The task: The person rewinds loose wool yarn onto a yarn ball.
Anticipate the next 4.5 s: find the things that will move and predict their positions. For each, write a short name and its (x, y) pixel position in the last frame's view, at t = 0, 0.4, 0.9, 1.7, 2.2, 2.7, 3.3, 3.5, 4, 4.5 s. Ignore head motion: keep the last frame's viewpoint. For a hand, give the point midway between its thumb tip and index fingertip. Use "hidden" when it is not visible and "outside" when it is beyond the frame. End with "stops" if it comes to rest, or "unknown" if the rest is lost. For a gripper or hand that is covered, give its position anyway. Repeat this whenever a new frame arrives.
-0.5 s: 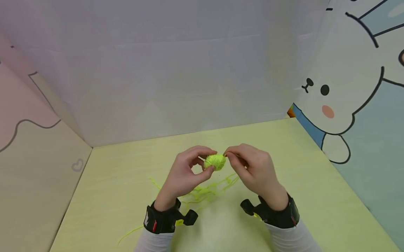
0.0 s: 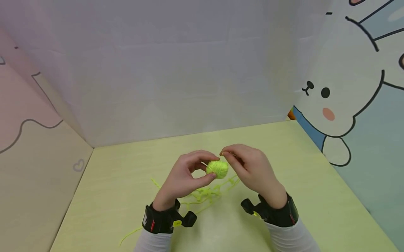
neon yellow yarn ball: (217, 169) (208, 156) (191, 141) (211, 177) (188, 142) (186, 139) (213, 170) (215, 178) (199, 148) (198, 146)
loose neon yellow yarn: (206, 193) (202, 193) (199, 193) (209, 193) (200, 193) (200, 192) (214, 190) (214, 193) (204, 192) (202, 192)
left hand: (216, 169) (205, 156) (190, 141) (210, 175) (185, 142) (186, 139) (213, 170) (214, 176) (196, 148) (199, 146)
right hand: (222, 156) (215, 166) (214, 178) (220, 158) (208, 175) (214, 180) (232, 154) (230, 154) (208, 174) (211, 176)

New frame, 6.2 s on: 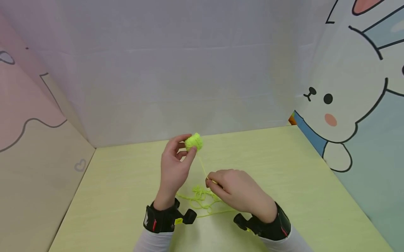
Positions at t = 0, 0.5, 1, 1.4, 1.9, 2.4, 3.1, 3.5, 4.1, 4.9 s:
neon yellow yarn ball: (194, 142) (208, 159) (211, 166) (204, 147) (211, 152) (224, 168) (212, 141) (214, 142) (222, 169) (187, 132)
loose neon yellow yarn: (205, 196) (214, 193) (213, 193) (211, 196) (215, 196) (227, 192) (227, 194) (231, 192) (234, 189) (225, 192)
left hand: (194, 143) (209, 156) (211, 163) (202, 146) (212, 152) (224, 163) (210, 139) (215, 142) (223, 165) (187, 132)
right hand: (208, 185) (222, 163) (221, 160) (211, 172) (217, 176) (228, 157) (217, 170) (223, 167) (226, 156) (217, 177)

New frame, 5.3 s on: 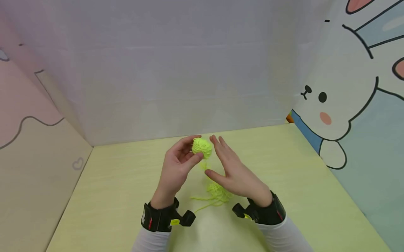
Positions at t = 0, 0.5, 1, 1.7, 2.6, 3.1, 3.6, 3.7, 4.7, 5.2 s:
neon yellow yarn ball: (202, 148) (187, 137) (212, 164) (192, 145) (211, 165) (209, 153) (203, 146) (207, 149) (206, 154) (199, 145)
loose neon yellow yarn: (217, 193) (216, 197) (229, 195) (228, 201) (236, 197) (236, 201) (230, 204) (232, 202) (234, 198) (225, 208)
left hand: (200, 146) (188, 136) (212, 161) (190, 142) (212, 162) (208, 151) (203, 142) (206, 146) (203, 146) (199, 142)
right hand: (209, 156) (203, 177) (219, 158) (205, 172) (223, 159) (211, 164) (207, 171) (210, 166) (211, 160) (203, 179)

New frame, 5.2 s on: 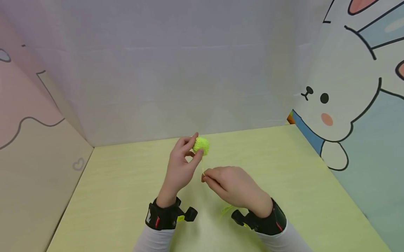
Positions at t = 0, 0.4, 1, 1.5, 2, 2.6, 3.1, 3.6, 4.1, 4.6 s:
neon yellow yarn ball: (201, 146) (216, 159) (217, 156) (207, 146) (222, 163) (207, 145) (186, 135) (218, 166) (214, 154) (193, 139)
loose neon yellow yarn: (227, 209) (235, 192) (237, 188) (236, 201) (246, 191) (232, 190) (228, 202) (244, 187) (239, 182) (236, 201)
left hand: (201, 142) (216, 154) (214, 152) (207, 144) (220, 160) (203, 142) (185, 134) (217, 161) (210, 152) (191, 138)
right hand: (204, 180) (221, 160) (219, 159) (211, 174) (227, 156) (213, 167) (213, 184) (229, 152) (221, 157) (210, 177)

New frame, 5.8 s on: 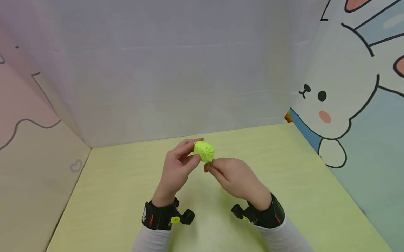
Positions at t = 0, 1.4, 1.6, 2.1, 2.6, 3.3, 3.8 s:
neon yellow yarn ball: (204, 151) (207, 154) (204, 148) (198, 144) (210, 166) (179, 137) hidden
loose neon yellow yarn: hidden (234, 198) (234, 199) (204, 164) (217, 157) (230, 205) hidden
left hand: (202, 149) (205, 152) (201, 146) (195, 142) (209, 165) (178, 140) unknown
right hand: (207, 171) (211, 169) (210, 171) (206, 179) (217, 159) (211, 186) unknown

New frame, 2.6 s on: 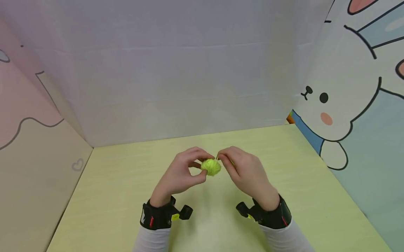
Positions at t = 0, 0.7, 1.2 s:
neon yellow yarn ball: (211, 167) (180, 138) hidden
loose neon yellow yarn: (217, 157) (230, 205) hidden
left hand: (209, 165) (179, 141) unknown
right hand: (218, 160) (211, 186) unknown

